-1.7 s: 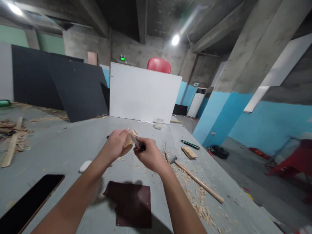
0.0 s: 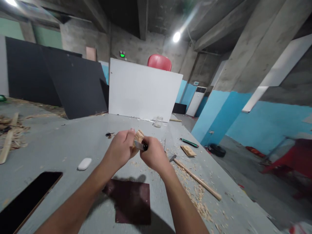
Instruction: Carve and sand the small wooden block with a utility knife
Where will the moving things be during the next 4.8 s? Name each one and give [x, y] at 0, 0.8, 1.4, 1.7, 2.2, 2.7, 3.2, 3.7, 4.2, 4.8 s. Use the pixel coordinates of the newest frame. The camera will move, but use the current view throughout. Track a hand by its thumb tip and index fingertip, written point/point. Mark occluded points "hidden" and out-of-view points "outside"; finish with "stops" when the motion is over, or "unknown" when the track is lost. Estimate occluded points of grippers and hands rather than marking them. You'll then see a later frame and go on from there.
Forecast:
small carved wooden block: [136, 142] [134, 145] [135, 140] [136, 140] [139, 142] [133, 141] [134, 140] [140, 144] [131, 139] [139, 145]
yellow and black utility knife: [144, 147] [153, 138] [141, 153] [141, 152] [145, 143] [141, 142] [139, 152] [145, 144] [137, 148] [144, 142]
left hand: [136, 129]/[132, 144] [134, 127]/[127, 143] [133, 126]/[127, 145] [134, 127]/[128, 146] [138, 132]/[135, 146] [133, 128]/[128, 141] [132, 126]/[129, 142] [137, 131]/[135, 146] [129, 125]/[125, 142] [135, 131]/[134, 146]
right hand: [145, 153]/[141, 151] [145, 143]/[151, 143] [141, 158]/[138, 159] [141, 158]/[138, 158] [142, 145]/[143, 145] [140, 146]/[137, 145] [138, 158]/[133, 157] [143, 145]/[142, 145] [135, 151]/[131, 151] [140, 146]/[141, 146]

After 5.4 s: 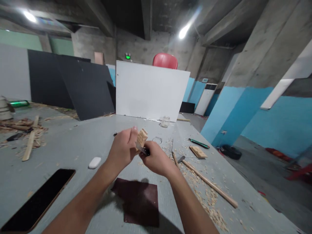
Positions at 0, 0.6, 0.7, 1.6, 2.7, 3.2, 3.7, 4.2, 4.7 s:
small carved wooden block: [141, 140] [145, 144] [142, 139] [147, 145] [134, 137] [131, 133] [128, 131] [136, 133] [141, 136]
yellow and black utility knife: [145, 151] [151, 144] [147, 147] [153, 146] [153, 145] [148, 150] [151, 141] [147, 147] [150, 147]
left hand: [138, 127]/[135, 144] [142, 130]/[141, 145] [138, 127]/[136, 144] [145, 134]/[142, 149] [132, 123]/[131, 137] [127, 119]/[125, 134] [123, 117]/[121, 131] [133, 120]/[129, 139] [140, 126]/[137, 143]
right hand: [145, 157]/[141, 157] [150, 148]/[147, 148] [147, 151]/[142, 152] [150, 149]/[147, 148] [145, 143]/[151, 143] [143, 152]/[146, 152] [144, 145]/[144, 144] [146, 152]/[143, 154] [151, 151]/[149, 152]

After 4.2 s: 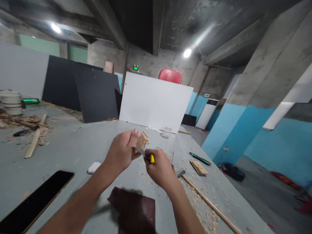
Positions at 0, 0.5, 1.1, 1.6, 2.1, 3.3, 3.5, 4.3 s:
small carved wooden block: [141, 142] [146, 146] [141, 141] [144, 145] [145, 154] [146, 151] [169, 199] [143, 144]
yellow and black utility knife: [149, 157] [152, 157] [148, 155] [149, 156] [151, 154] [151, 155] [165, 145] [149, 154]
left hand: [139, 129]/[134, 147] [145, 135]/[141, 152] [138, 129]/[132, 145] [142, 133]/[138, 151] [148, 141]/[143, 154] [149, 145]/[144, 159] [165, 168]/[161, 181] [140, 132]/[136, 147]
right hand: [148, 162]/[145, 164] [153, 162]/[150, 163] [148, 160]/[147, 161] [149, 158]/[145, 160] [153, 156]/[150, 155] [152, 155]/[149, 154] [165, 148]/[161, 148] [148, 157]/[144, 160]

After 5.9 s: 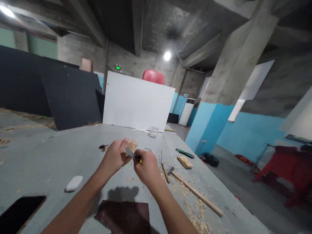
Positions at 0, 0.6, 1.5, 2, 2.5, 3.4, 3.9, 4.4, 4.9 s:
small carved wooden block: [131, 148] [134, 149] [132, 148] [134, 151] [134, 153] [129, 146] [135, 153] [132, 148] [134, 149]
left hand: [131, 139]/[126, 152] [132, 138]/[129, 155] [130, 137]/[125, 152] [135, 142]/[131, 158] [134, 141]/[130, 154] [127, 135]/[123, 150] [135, 142]/[132, 156] [129, 138]/[126, 153] [130, 142]/[129, 156]
right hand: [138, 160]/[134, 161] [137, 164]/[132, 164] [136, 161]/[132, 164] [139, 162]/[136, 162] [140, 159]/[136, 159] [134, 160]/[137, 167] [141, 153]/[140, 155] [135, 159]/[135, 165] [138, 158]/[135, 162]

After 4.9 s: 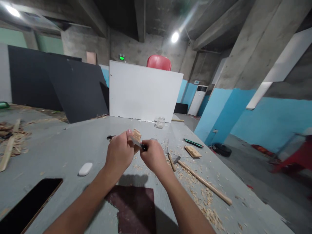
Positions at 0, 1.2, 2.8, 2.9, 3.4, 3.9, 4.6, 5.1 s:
small carved wooden block: [136, 138] [133, 141] [136, 149] [132, 144] [135, 147] [139, 150] [131, 138] [133, 139]
left hand: [131, 131]/[131, 146] [132, 131]/[129, 146] [139, 139]/[137, 146] [133, 133]/[130, 142] unknown
right hand: [142, 147]/[139, 151] [140, 151]/[136, 152] [146, 142]/[142, 143] [142, 145]/[139, 146] [140, 152]/[137, 154] [147, 144]/[144, 143] [140, 152]/[136, 153] [140, 152]/[135, 151]

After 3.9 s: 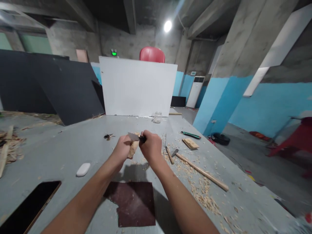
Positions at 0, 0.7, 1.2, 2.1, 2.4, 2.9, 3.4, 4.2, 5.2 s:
small carved wooden block: [133, 147] [123, 135] [125, 136] [129, 147] [125, 140] [131, 142] [128, 147] [127, 141] [128, 142]
yellow and black utility knife: [141, 138] [133, 146] [133, 148] [138, 142] [134, 145] [138, 145] [136, 142] [150, 134] [153, 136]
left hand: [135, 137]/[134, 145] [122, 124]/[119, 139] [120, 124]/[117, 142] [133, 135]/[129, 145] [126, 129]/[123, 141] [132, 133]/[128, 145] [131, 138]/[129, 144] [125, 125]/[123, 142] [128, 131]/[127, 144]
right hand: [142, 140]/[139, 139] [135, 149]/[132, 150] [134, 148]/[130, 148] [140, 142]/[138, 141] [134, 147]/[132, 149] [139, 146]/[136, 147] [137, 143]/[136, 144] [132, 135]/[134, 141] [141, 134]/[142, 140]

